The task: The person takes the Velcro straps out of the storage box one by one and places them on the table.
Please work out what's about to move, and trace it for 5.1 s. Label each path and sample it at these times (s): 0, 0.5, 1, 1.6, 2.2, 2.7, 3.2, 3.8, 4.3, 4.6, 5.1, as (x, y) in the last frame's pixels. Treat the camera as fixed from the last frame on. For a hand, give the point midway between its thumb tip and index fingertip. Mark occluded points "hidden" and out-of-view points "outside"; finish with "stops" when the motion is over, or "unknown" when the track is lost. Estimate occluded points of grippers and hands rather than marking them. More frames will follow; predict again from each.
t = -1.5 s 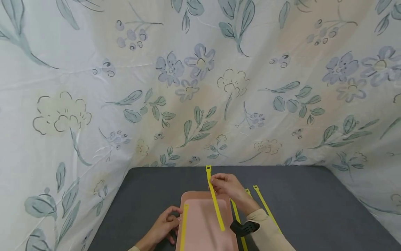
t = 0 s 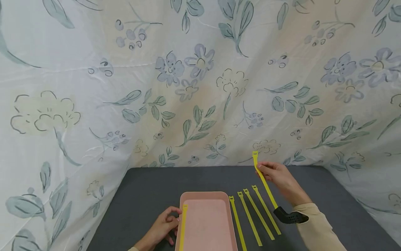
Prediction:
yellow Velcro strap: (265, 183) (277, 186) (281, 195) (275, 204) (276, 206) stops
right hand: (258, 165) (271, 169) (276, 182) (273, 194) (273, 194) (272, 189) (236, 179) (204, 185) (189, 210) (185, 220) (185, 223)

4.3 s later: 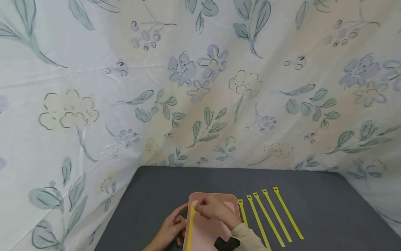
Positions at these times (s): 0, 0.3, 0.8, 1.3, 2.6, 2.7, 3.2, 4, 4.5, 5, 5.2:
yellow Velcro strap: (190, 230) (190, 230) (191, 229) (195, 230) (206, 221) (207, 219) (211, 208) (235, 197) (259, 193) (282, 191) (290, 192)
right hand: (198, 212) (195, 222) (194, 225) (199, 229) (204, 214) (205, 210) (208, 197) (234, 185) (257, 182) (279, 178) (287, 179)

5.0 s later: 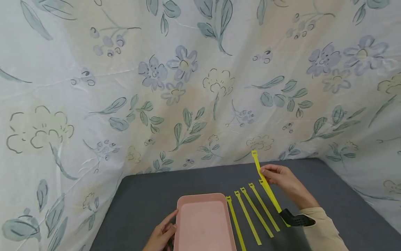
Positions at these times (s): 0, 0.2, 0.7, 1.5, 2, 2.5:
yellow Velcro strap: (266, 183) (273, 183) (288, 185) (283, 194) (281, 196) (281, 198)
right hand: (261, 171) (269, 171) (284, 175) (282, 188) (282, 191) (281, 192)

